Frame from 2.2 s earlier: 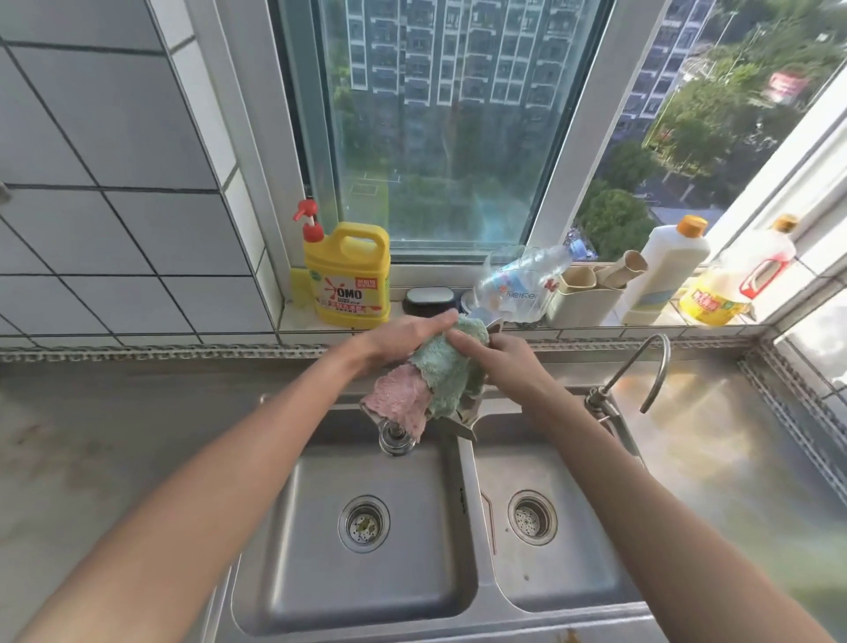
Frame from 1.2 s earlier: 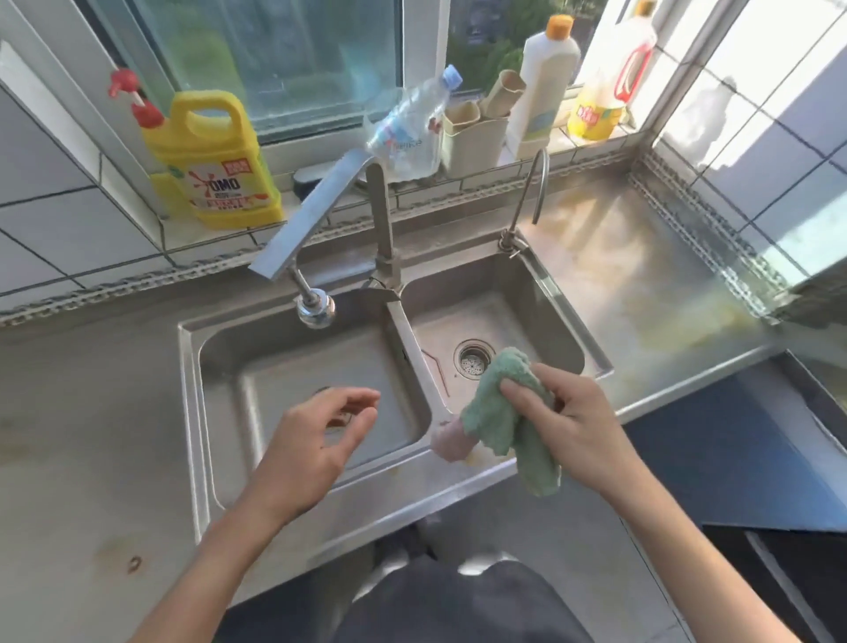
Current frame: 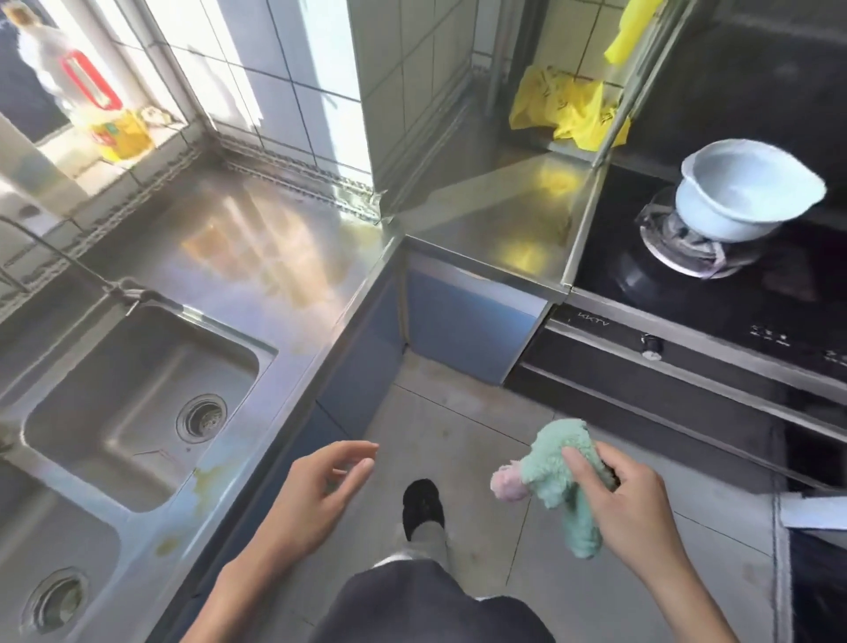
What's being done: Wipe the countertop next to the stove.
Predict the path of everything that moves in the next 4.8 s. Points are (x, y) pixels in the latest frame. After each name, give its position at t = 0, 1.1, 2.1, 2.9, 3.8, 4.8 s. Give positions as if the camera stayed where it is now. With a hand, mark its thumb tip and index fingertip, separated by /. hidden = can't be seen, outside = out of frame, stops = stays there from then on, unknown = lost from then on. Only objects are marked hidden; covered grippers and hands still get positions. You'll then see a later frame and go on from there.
green and pink rag: (556, 475) (602, 202) (552, 145) (549, 232) (514, 233) (499, 210)
left hand: (369, 464)/(381, 454) (476, 232)/(482, 228) (543, 141)/(538, 147) (461, 225)/(466, 221) (434, 230)/(420, 221) (434, 229)/(419, 221)
right hand: (566, 454)/(572, 482) (608, 185)/(610, 204) (568, 121)/(551, 141) (519, 233)/(539, 223) (512, 251)/(502, 230) (488, 216)/(480, 207)

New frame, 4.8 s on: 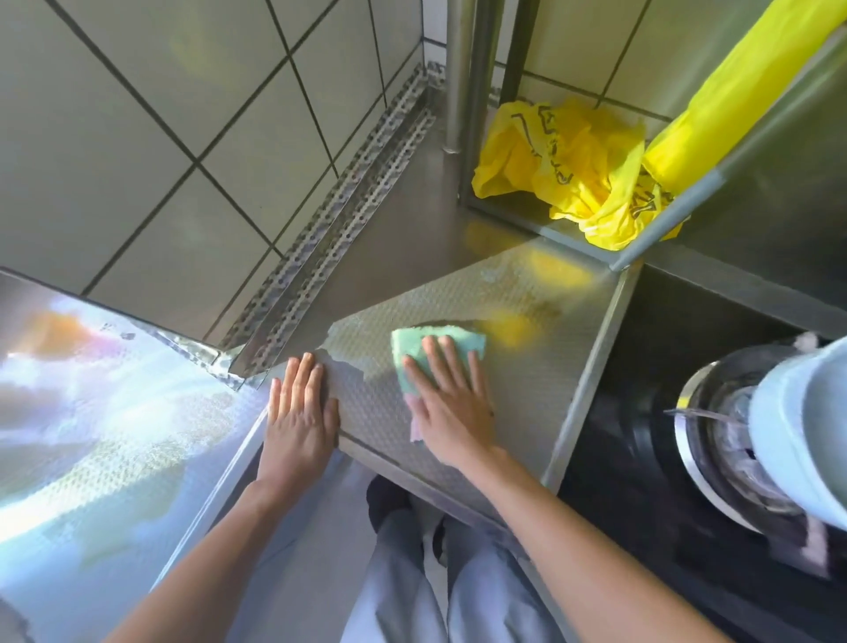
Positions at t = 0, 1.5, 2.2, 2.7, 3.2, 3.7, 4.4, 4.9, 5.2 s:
green and pink rag: (438, 367) (382, 371) (463, 369) (397, 344) (445, 311) (563, 303) (488, 259) (469, 243) (406, 280)
left hand: (330, 400)/(315, 370) (322, 426)/(304, 389) (339, 377)/(323, 343) (340, 376)/(323, 343) (345, 376)/(325, 342) (371, 331)/(354, 307) stops
right hand: (416, 389)/(411, 354) (385, 408)/(361, 376) (456, 397)/(448, 359) (386, 378)/(378, 345) (410, 330)/(420, 297) (523, 311)/(542, 283) (454, 275)/(461, 245) (439, 258)/(443, 230) (412, 313)/(387, 288)

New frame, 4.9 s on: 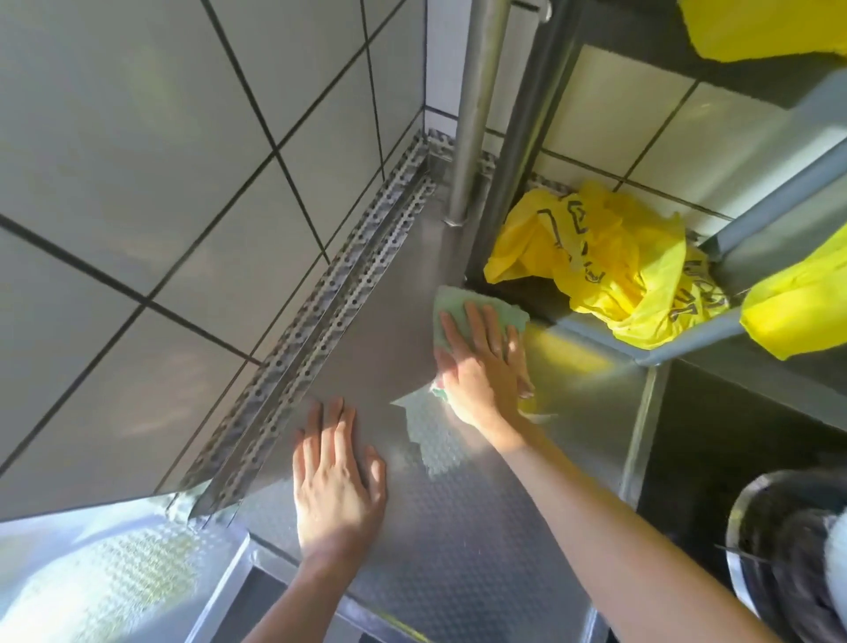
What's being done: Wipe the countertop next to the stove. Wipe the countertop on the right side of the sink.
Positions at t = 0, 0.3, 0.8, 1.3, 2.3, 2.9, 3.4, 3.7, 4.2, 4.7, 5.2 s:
green and pink rag: (479, 334) (408, 380) (390, 373) (487, 372) (482, 611) (418, 490) outside outside outside outside outside
left hand: (367, 451)/(344, 413) (366, 451)/(345, 412) (368, 451)/(344, 412) (367, 451)/(343, 412) (377, 549)/(360, 500) outside/(351, 640) outside outside outside outside outside
right hand: (445, 351)/(449, 317) (416, 420)/(386, 389) (389, 415)/(364, 378) (455, 396)/(456, 359) outside/(459, 626) (419, 560)/(405, 500) outside outside outside outside outside

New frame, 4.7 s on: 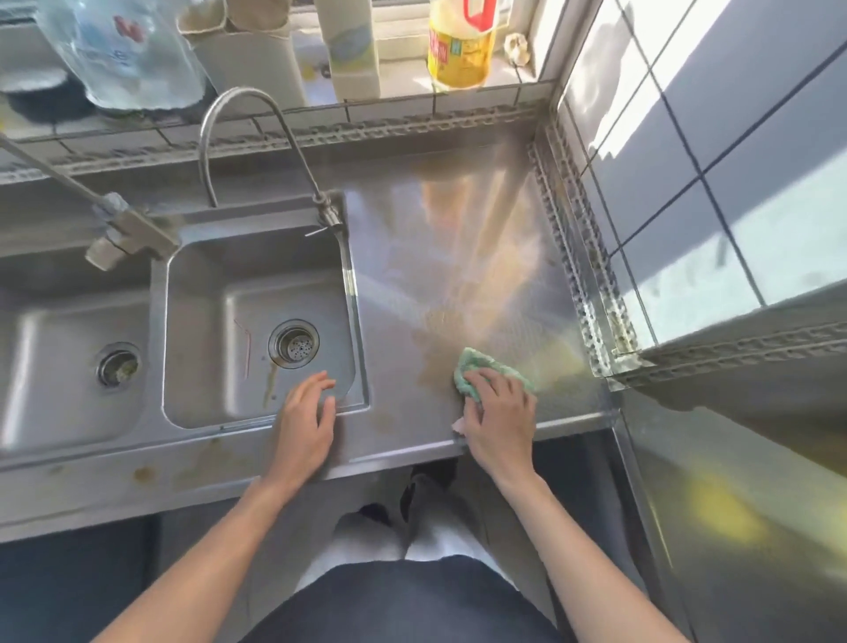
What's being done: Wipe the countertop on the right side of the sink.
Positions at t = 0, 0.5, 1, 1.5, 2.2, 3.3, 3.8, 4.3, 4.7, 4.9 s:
green and pink rag: (487, 382) (468, 368) (458, 414) (438, 408) (549, 390) (480, 345) (419, 314) (430, 268) (495, 242) (396, 240)
left hand: (327, 397)/(333, 384) (334, 383)/(339, 374) (335, 383)/(344, 375) (342, 379)/(348, 374) (382, 352)/(354, 341) (361, 326)/(355, 336) stops
right hand: (474, 402)/(468, 378) (452, 393)/(445, 369) (447, 444)/(438, 411) (420, 449)/(415, 416) (527, 414)/(522, 384) (480, 378)/(462, 355) (418, 347)/(401, 325) (418, 290)/(405, 266) (479, 258)/(474, 239) (385, 263)/(369, 237)

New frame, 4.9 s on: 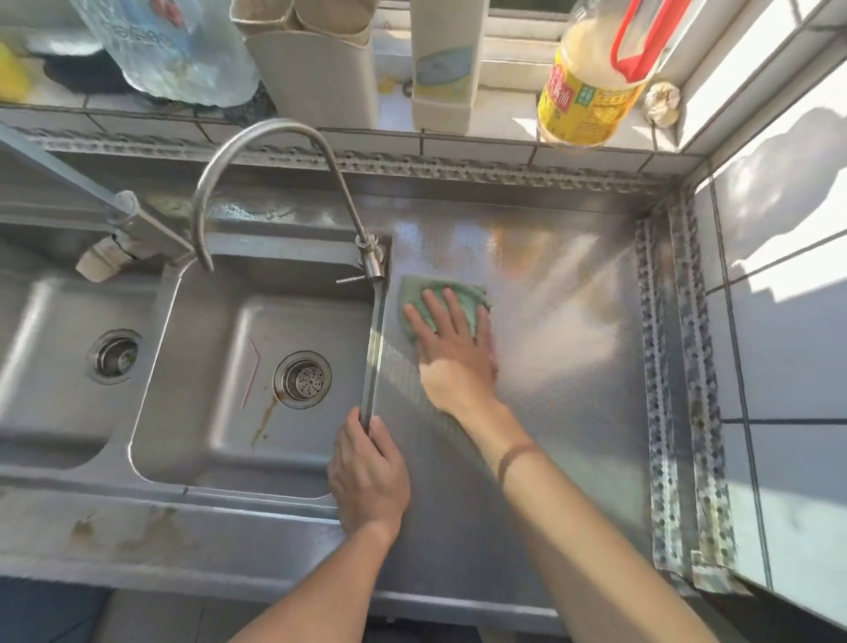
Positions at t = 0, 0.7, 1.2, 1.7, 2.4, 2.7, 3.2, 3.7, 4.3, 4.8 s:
green and pink rag: (443, 312) (468, 307) (612, 341) (598, 357) (585, 293) (514, 235) (609, 244) (515, 291) (447, 310) (478, 302)
left hand: (375, 419)/(363, 414) (372, 420)/(360, 415) (382, 379)/(355, 366) (409, 337)/(375, 333) (410, 341)/(376, 335) (410, 341)/(377, 333) (410, 341)/(376, 333) (410, 339)/(377, 333) (400, 340)/(376, 332) (397, 351)/(380, 340)
right hand: (423, 337)/(412, 299) (438, 334)/(435, 299) (578, 348)/(596, 317) (569, 378)/(571, 347) (564, 310)/(561, 283) (478, 250)/(483, 222) (577, 249)/(587, 226) (508, 315)/(493, 287) (442, 346)/(420, 318) (454, 327)/(450, 285)

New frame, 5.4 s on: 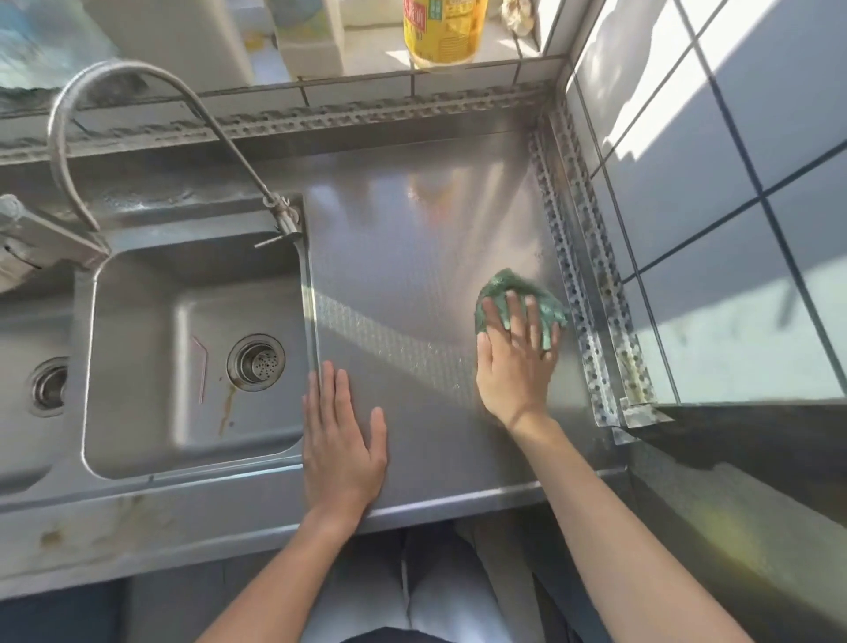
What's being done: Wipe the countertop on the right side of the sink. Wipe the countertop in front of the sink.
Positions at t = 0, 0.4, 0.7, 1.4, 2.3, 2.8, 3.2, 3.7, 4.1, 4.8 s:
green and pink rag: (519, 312) (489, 438) (488, 364) (383, 428) (140, 532) (105, 495) (187, 494) (92, 507) (121, 500) outside
left hand: (373, 411)/(336, 372) (373, 410)/(336, 373) (357, 444)/(342, 405) (281, 610)/(291, 541) outside/(43, 585) outside outside outside outside outside
right hand: (485, 335)/(487, 301) (490, 485)/(462, 451) (458, 389)/(455, 351) (350, 456)/(359, 413) (135, 587)/(109, 547) (84, 550)/(77, 508) (177, 545)/(161, 513) (78, 561)/(72, 520) (87, 529)/(100, 488) outside

